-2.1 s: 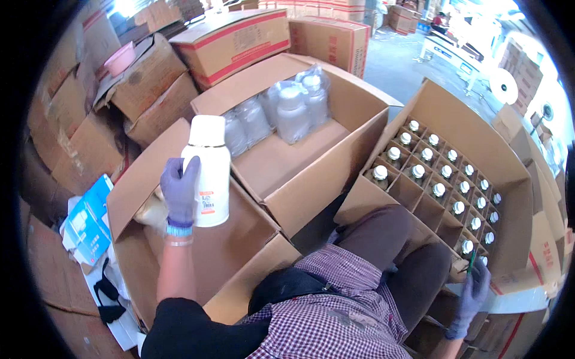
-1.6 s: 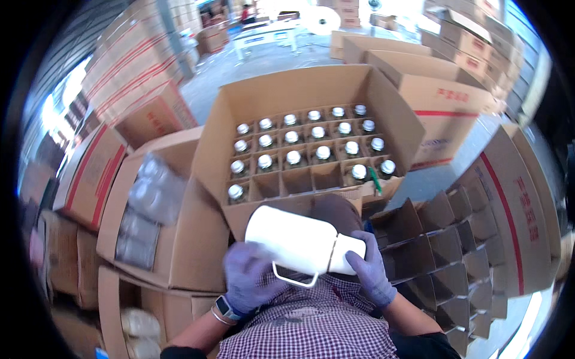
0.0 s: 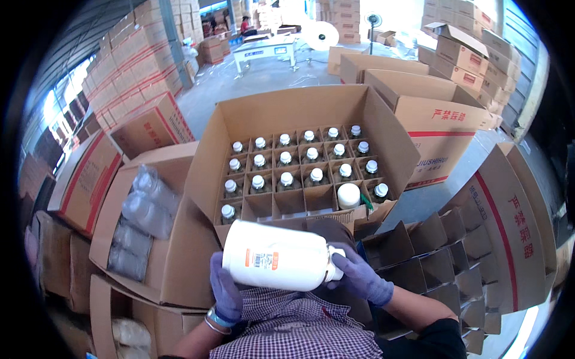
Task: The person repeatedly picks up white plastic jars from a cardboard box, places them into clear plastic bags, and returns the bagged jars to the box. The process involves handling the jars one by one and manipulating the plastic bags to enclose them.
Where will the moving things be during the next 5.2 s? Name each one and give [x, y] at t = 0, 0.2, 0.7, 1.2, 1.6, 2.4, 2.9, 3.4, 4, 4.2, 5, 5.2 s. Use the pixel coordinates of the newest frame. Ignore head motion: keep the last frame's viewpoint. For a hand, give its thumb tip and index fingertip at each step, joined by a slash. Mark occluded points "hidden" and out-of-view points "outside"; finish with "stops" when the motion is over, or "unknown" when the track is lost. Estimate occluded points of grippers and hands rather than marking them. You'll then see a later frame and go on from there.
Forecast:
white thermos jug with handle: [279, 258] [334, 210] [379, 219] [357, 216] [312, 255] [291, 240] [265, 280] [261, 299] [261, 296] [252, 268] [257, 248] [260, 251]
white thermos cup lid: [349, 195] [349, 195] [349, 195] [349, 195] [349, 195] [349, 195] [349, 195] [349, 195] [349, 195] [349, 195] [314, 253] [301, 270]
white round thermos base with black plug: [229, 250] [247, 198] [285, 201] stops
silver glass liner with white stopper: [228, 214] [228, 214] [228, 214] [221, 194] [255, 274] [280, 269] [298, 265] [280, 293] [266, 305] [287, 273] hidden hidden
left hand: [219, 264]/[230, 254] [251, 213]/[247, 208] [259, 204]/[251, 196] [223, 206]/[212, 184] [265, 294]/[244, 231] [254, 271]/[241, 239] [247, 270]/[257, 250] [248, 280]/[262, 264] [225, 277]/[240, 269] [216, 275]/[224, 263] [233, 281]/[226, 263] [246, 282]/[240, 270]
right hand: [332, 261]/[326, 248] [364, 251]/[375, 229] [402, 250]/[420, 229] [400, 236]/[412, 216] [379, 233]/[369, 212] [360, 220]/[354, 202] [294, 304]/[314, 237] [281, 337]/[273, 274] [289, 327]/[250, 273] [303, 209]/[300, 187] [315, 231]/[297, 247] [302, 238]/[303, 231]

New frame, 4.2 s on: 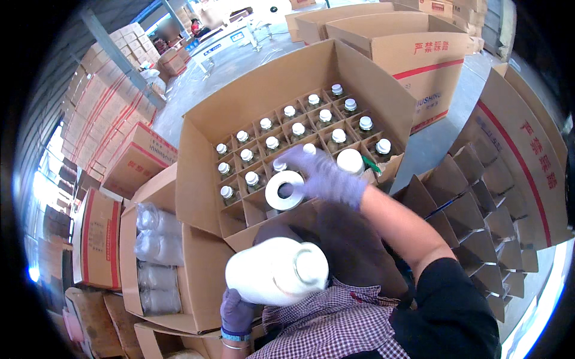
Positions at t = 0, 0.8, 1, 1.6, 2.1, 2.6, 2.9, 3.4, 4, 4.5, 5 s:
white thermos jug with handle: [272, 271] [266, 256] [272, 256] [313, 270] [313, 270] [313, 270] [313, 270] [313, 270] [307, 247] [311, 254] [295, 250]
white thermos cup lid: [350, 162] [328, 243] [319, 265] hidden hidden hidden hidden hidden [324, 285] hidden hidden
white round thermos base with black plug: [285, 190] [285, 190] [285, 190] [281, 179] [256, 234] [283, 234] [272, 245] [294, 221] [291, 211] [289, 229] [279, 212]
silver glass liner with white stopper: [309, 265] hidden hidden [304, 247] hidden hidden hidden hidden hidden hidden hidden
left hand: [237, 292]/[244, 275] [249, 301]/[238, 283] [264, 296]/[256, 285] [278, 226]/[261, 209] [233, 255]/[258, 222] [302, 272]/[285, 228] [298, 295]/[251, 223] [326, 268]/[313, 237] [287, 218]/[290, 210] [313, 241]/[305, 227] [264, 223]/[263, 219]
right hand: [303, 197]/[293, 174] [322, 219]/[309, 239] [312, 227]/[311, 218] [290, 185]/[283, 173] [275, 250]/[254, 208] [286, 247]/[276, 210] [293, 244]/[289, 211] [302, 240]/[289, 212] [301, 209]/[296, 204] [305, 218]/[293, 221] [294, 232]/[281, 214]

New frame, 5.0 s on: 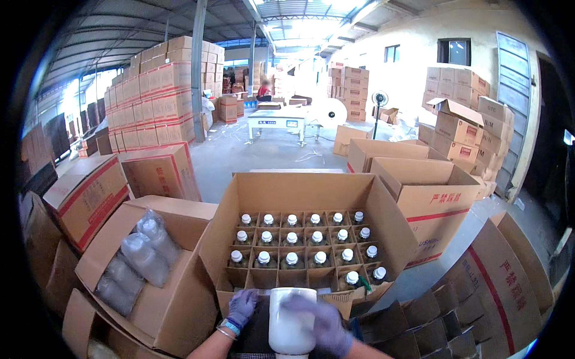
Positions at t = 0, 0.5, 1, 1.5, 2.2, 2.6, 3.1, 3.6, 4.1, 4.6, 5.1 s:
white thermos jug with handle: [292, 323] [291, 336] [296, 334] outside [298, 358] [308, 355] [295, 358] [284, 347] outside outside [306, 351]
white round thermos base with black plug: [293, 292] [288, 309] [296, 303] outside [325, 344] [332, 339] [313, 338] [291, 330] [305, 356] outside [329, 334]
green-handled pronged tool: [365, 283] [365, 283] [365, 283] [365, 283] [365, 283] [365, 283] [365, 283] [381, 288] outside [304, 347] [340, 312]
left hand: [258, 296]/[257, 292] [276, 294]/[281, 302] [273, 309]/[280, 305] [320, 337]/[334, 326] outside/[297, 346] outside/[304, 344] outside/[278, 340] [249, 347]/[262, 333] [262, 350]/[284, 339] [275, 352]/[300, 343] outside/[279, 337]
right hand: [301, 310]/[293, 294] [300, 317]/[295, 312] [304, 297]/[293, 296] outside [309, 338]/[298, 326] [320, 334]/[310, 320] [305, 349]/[294, 321] [371, 278]/[374, 272] [342, 350]/[338, 343] outside [336, 316]/[341, 313]

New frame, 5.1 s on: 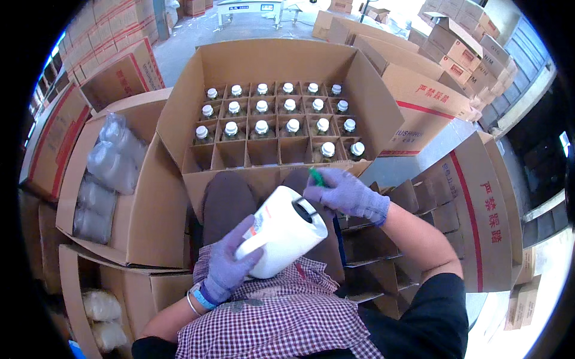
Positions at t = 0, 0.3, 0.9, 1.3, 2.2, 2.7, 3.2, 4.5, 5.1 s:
white thermos jug with handle: [279, 233] [268, 203] [261, 203] [261, 203] [261, 203] [261, 203] [261, 211] [431, 235] hidden
white thermos cup lid: hidden [268, 251] [268, 249] [268, 249] [268, 249] [268, 249] [266, 257] [433, 249] hidden
white round thermos base with black plug: [303, 211] [268, 166] [257, 165] [257, 165] [257, 165] [257, 165] hidden hidden hidden
green-handled pronged tool: [315, 180] [345, 136] [343, 157] stops
clear plastic bag: hidden hidden [95, 309] [95, 315] [213, 80] [225, 113] [263, 160] [431, 229] hidden
left hand: [261, 251]/[248, 217] [265, 219]/[257, 197] [102, 296]/[95, 298] [88, 283]/[85, 288] [173, 71]/[194, 50] [191, 141]/[192, 135] [239, 193]/[224, 189] [232, 225]/[239, 213] [97, 291]/[98, 287]
right hand: [311, 188]/[315, 185] [347, 145]/[351, 139] [358, 159]/[363, 152] [359, 157]/[362, 148] [240, 111]/[250, 87] [272, 111]/[281, 91] [289, 194]/[290, 185] [426, 251]/[445, 239] [427, 186]/[433, 185]

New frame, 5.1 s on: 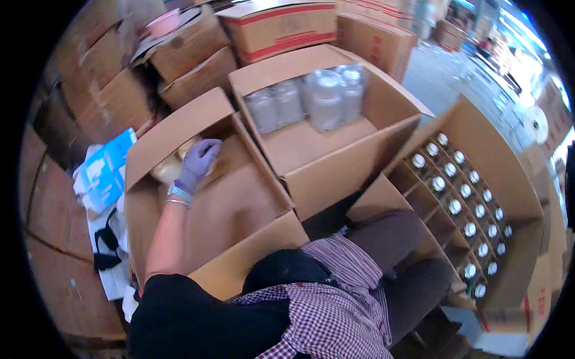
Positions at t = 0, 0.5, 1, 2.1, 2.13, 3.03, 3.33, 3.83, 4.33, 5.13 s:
white thermos jug with handle: [190, 151] [203, 154] [231, 145] [388, 207] [386, 202] [403, 242] [466, 279] [469, 298] [479, 305] [400, 282]
white thermos cup lid: hidden hidden [234, 95] [464, 266] stops
white round thermos base with black plug: hidden hidden [225, 183] [372, 195] [368, 192] [398, 202] [418, 178] [418, 185] stops
silver glass liner with white stopper: [438, 184] [438, 184] [438, 184] [438, 184] [438, 184] [438, 184] [438, 184] [433, 183] [464, 173] [458, 228]
left hand: [218, 150]/[220, 148] [215, 144]/[219, 152] [225, 133]/[217, 137] [365, 192]/[373, 189] [362, 191]/[370, 185] [377, 191]/[386, 199] [409, 197]/[408, 182] [431, 189]/[431, 169] [449, 172]/[460, 152] [347, 288]/[361, 273]
right hand: outside [485, 348]/[489, 349] [482, 300]/[491, 289] [465, 262]/[481, 256] [464, 258]/[481, 253] [418, 282]/[437, 266] [461, 319]/[470, 314] [461, 337]/[463, 334] [472, 344]/[472, 338] [440, 275]/[436, 270]

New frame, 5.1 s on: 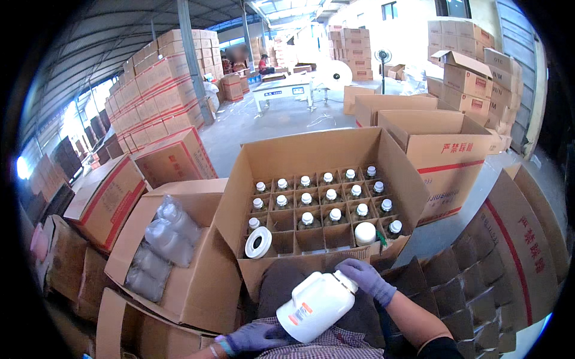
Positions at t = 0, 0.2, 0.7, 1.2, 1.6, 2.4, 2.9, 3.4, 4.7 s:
white thermos jug with handle: [317, 306] [314, 291] [294, 309] [286, 307] [281, 319] [267, 271] [294, 287] [308, 299] [312, 284]
white thermos cup lid: [365, 233] [365, 233] [365, 233] [365, 233] [365, 233] [320, 266] hidden hidden hidden
white round thermos base with black plug: [258, 242] [258, 242] [258, 242] [258, 242] [258, 242] [258, 242] [258, 242] [261, 234] [304, 266]
silver glass liner with white stopper: [289, 249] [294, 264] [313, 309] [311, 302] [291, 327] [294, 300] [296, 285] [309, 296] hidden
left hand: [288, 346]/[292, 328] [299, 311]/[291, 289] [282, 303]/[291, 286] [277, 302]/[286, 287] [254, 299]/[265, 290] [230, 283]/[235, 268] [286, 310]/[288, 298] [269, 246]/[263, 232] [327, 292]/[317, 271]
right hand: [339, 270]/[337, 269] [351, 262]/[346, 260] [309, 336]/[323, 276] [303, 333]/[314, 271] [305, 344]/[277, 318] [329, 279]/[321, 246] [335, 283]/[345, 248] [326, 290]/[325, 260] [321, 258]/[306, 261]

